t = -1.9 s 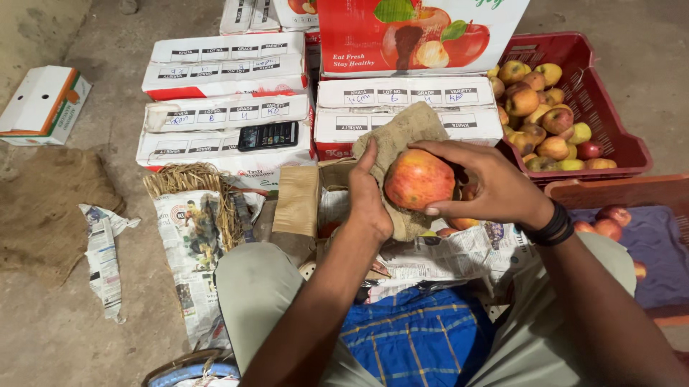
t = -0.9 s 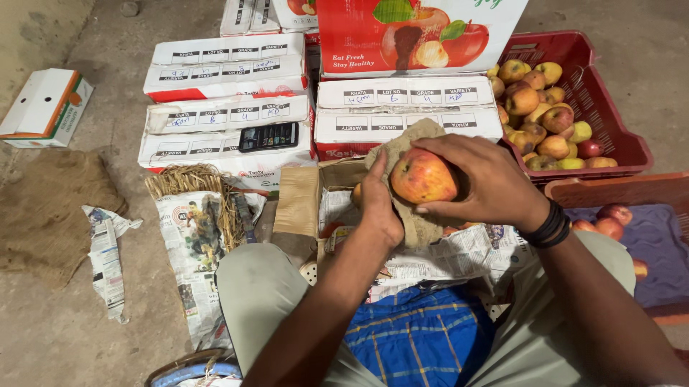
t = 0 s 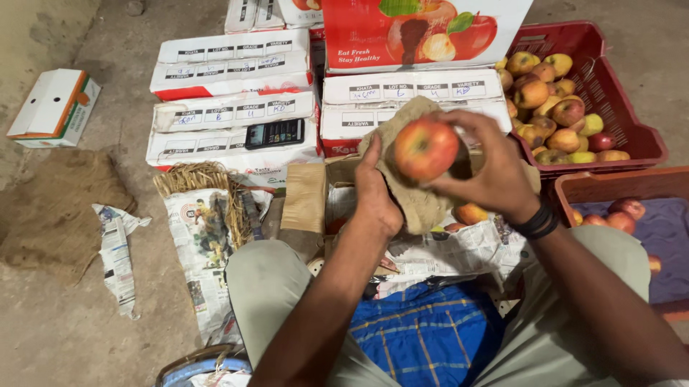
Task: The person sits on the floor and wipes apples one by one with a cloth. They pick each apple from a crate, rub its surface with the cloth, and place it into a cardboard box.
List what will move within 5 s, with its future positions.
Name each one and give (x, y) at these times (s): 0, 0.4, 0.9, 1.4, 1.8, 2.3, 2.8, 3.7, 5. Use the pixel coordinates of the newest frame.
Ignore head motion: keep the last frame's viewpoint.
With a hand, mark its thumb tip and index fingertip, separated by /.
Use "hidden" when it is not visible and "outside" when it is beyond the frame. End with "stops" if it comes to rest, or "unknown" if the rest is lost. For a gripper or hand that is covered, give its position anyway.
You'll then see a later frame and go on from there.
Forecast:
tan burlap wiping cloth: (412, 181) (413, 183) (424, 158) (368, 141) (374, 147) (374, 148) (380, 152) (379, 169) (388, 171)
red apple: (426, 149) (418, 169) (540, 105) hidden hidden hidden hidden (664, 304) (664, 304)
orange-red and yellow apple: hidden hidden hidden (408, 213) (408, 213) (408, 213) (405, 216) (416, 137) (405, 154)
left hand: (376, 137)/(414, 143) (376, 137)/(411, 137) (377, 131)/(417, 131) (348, 120)/(360, 115) (355, 130)/(366, 128) (351, 131)/(364, 125) (358, 132)/(370, 130) (354, 143)/(377, 135) (351, 147)/(380, 137)
right hand: (429, 189)/(448, 116) (431, 214)/(417, 145) (529, 128)/(535, 84) (681, 218)/outside (542, 130)/(537, 119) (421, 213)/(414, 202) (404, 223)/(408, 223) (408, 168)/(408, 104) (411, 176)/(414, 125)

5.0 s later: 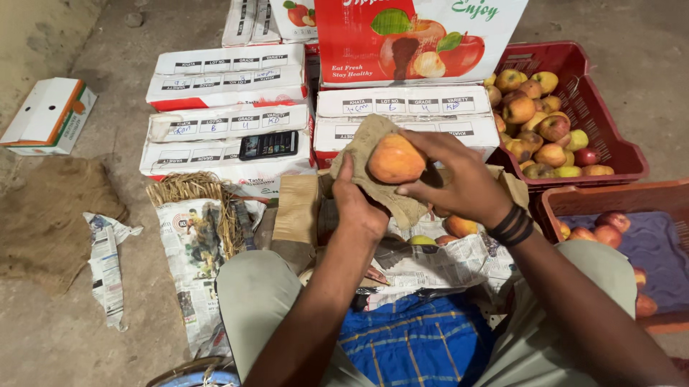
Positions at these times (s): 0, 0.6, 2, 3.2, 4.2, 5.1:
tan burlap wiping cloth: (382, 177) (399, 177) (392, 168) (397, 195) (404, 199) (390, 163)
orange-red and yellow apple: (396, 159) (422, 146) (414, 160) (409, 176) (409, 182) (405, 183)
left hand: (347, 153)/(375, 144) (371, 141)/(398, 140) (376, 141)/(394, 145) (378, 152)/(402, 160) (377, 153)/(406, 161) (364, 136)/(391, 139)
right hand: (404, 182)/(408, 133) (415, 153)/(434, 123) (395, 191)/(418, 120) (417, 196)/(399, 142) (411, 208)/(405, 148) (409, 216)/(395, 145)

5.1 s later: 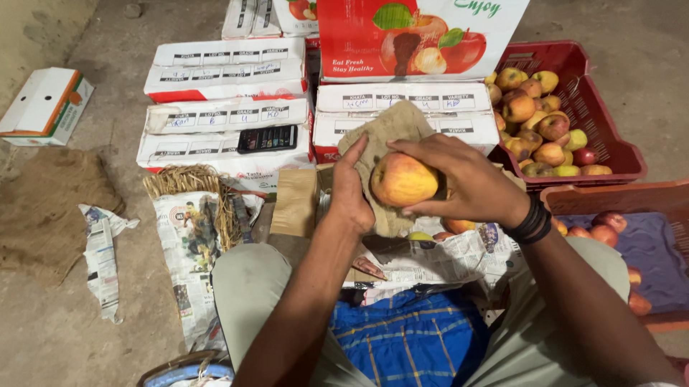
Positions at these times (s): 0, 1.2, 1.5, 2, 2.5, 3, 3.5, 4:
tan burlap wiping cloth: (390, 161) (399, 195) (395, 174) (399, 195) (401, 189) (397, 190) (391, 173) (396, 184)
orange-red and yellow apple: (405, 180) (416, 162) (411, 191) (403, 186) (404, 186) (408, 170) (410, 178) (411, 153)
left hand: (363, 134)/(390, 137) (379, 149)/(409, 154) (372, 150)/(398, 161) (373, 148)/(404, 158) (374, 156)/(406, 167) (371, 151)/(400, 155) (371, 146)/(388, 155) (375, 142)/(396, 147)
right hand: (409, 214)/(394, 143) (407, 195)/(405, 132) (414, 223)/(395, 166) (409, 217)/(400, 158) (413, 220)/(398, 157) (407, 205)/(399, 142) (405, 211)/(398, 142) (415, 186)/(405, 118)

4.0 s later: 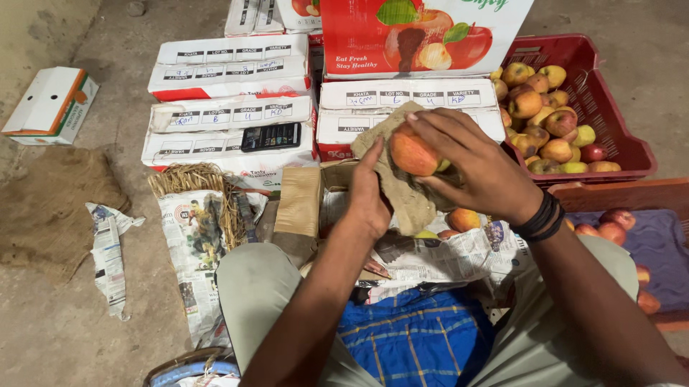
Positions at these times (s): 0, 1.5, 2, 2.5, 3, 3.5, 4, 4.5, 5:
tan burlap wiping cloth: (401, 181) (394, 184) (400, 177) (405, 190) (404, 191) (410, 194) (404, 195) (400, 186) (399, 187)
orange-red and yellow apple: (417, 149) (414, 165) (422, 175) (432, 165) (429, 161) (431, 160) (434, 161) (427, 175) (426, 157)
left hand: (379, 138)/(401, 143) (374, 139)/(402, 144) (370, 145)/(397, 150) (380, 148)/(412, 156) (380, 148)/(408, 156) (380, 154)/(407, 161) (380, 151)/(408, 158) (379, 149)/(409, 158) (373, 147)/(401, 151)
right hand: (420, 183)/(411, 114) (412, 194)/(402, 135) (410, 199)/(405, 142) (423, 190)/(416, 132) (415, 198)/(407, 135) (419, 195)/(410, 135) (415, 192)/(411, 135) (416, 208)/(407, 146) (413, 195)/(416, 129)

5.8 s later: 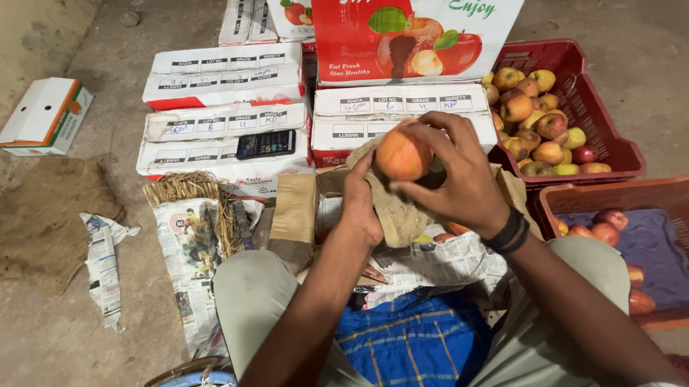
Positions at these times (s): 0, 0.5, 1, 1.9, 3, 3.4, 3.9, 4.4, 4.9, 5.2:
tan burlap wiping cloth: (396, 198) (395, 193) (392, 186) (367, 162) (337, 156) (336, 161) (381, 170) (390, 187) (391, 193) (399, 192)
orange-red and yellow apple: (404, 154) (408, 146) (407, 181) (635, 259) stops
yellow apple with red blush: hidden hidden hidden hidden hidden (380, 196) (410, 167) (398, 178) (395, 169) (404, 191)
left hand: (369, 150)/(401, 151) (366, 151)/(393, 160) (373, 153)/(387, 166) (325, 140)/(354, 134) (292, 140)/(316, 129) (291, 146)/(319, 134) (351, 146)/(376, 141) (358, 159)/(382, 158) (355, 161)/(385, 155) (365, 165)/(395, 164)
right hand: (397, 190)/(408, 126) (408, 171)/(420, 118) (408, 212)/(396, 154) (656, 236)/(660, 240) (339, 242)/(335, 230) (382, 208)/(370, 186) (414, 202)/(406, 128) (408, 204)/(408, 152) (396, 199)/(399, 150) (412, 179)/(405, 158)

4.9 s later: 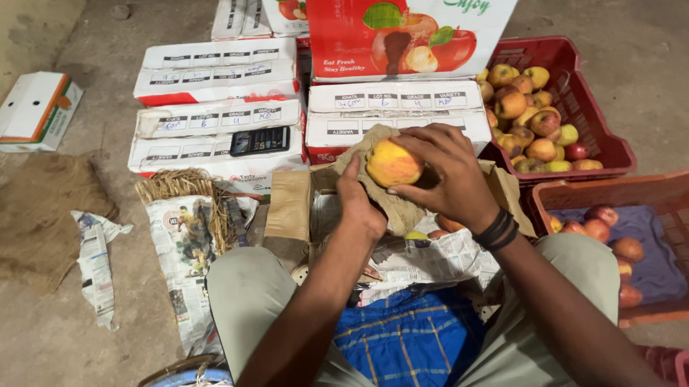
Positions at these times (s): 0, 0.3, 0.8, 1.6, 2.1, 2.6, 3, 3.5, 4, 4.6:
tan burlap wiping cloth: (390, 188) (398, 187) (397, 190) (392, 179) (411, 198) (396, 178) (391, 173) (397, 189) (395, 190) (394, 194)
yellow apple with red blush: (394, 162) (403, 185) (400, 173) (405, 174) (416, 149) (423, 159) (408, 187) (406, 175) (403, 165) (409, 164)
left hand: (354, 155)/(383, 150) (364, 159)/(394, 159) (359, 154)/(393, 154) (357, 152)/(389, 149) (374, 149)/(410, 151) (370, 145)/(393, 145) (361, 148)/(392, 150) (369, 155)/(400, 154) stops
right hand: (395, 193)/(399, 143) (411, 173)/(404, 152) (408, 181)/(408, 151) (415, 177)/(413, 140) (413, 177)/(427, 119) (410, 177)/(423, 123) (408, 212)/(408, 145) (405, 209)/(408, 140) (405, 209)/(437, 105) (404, 201)/(415, 126)

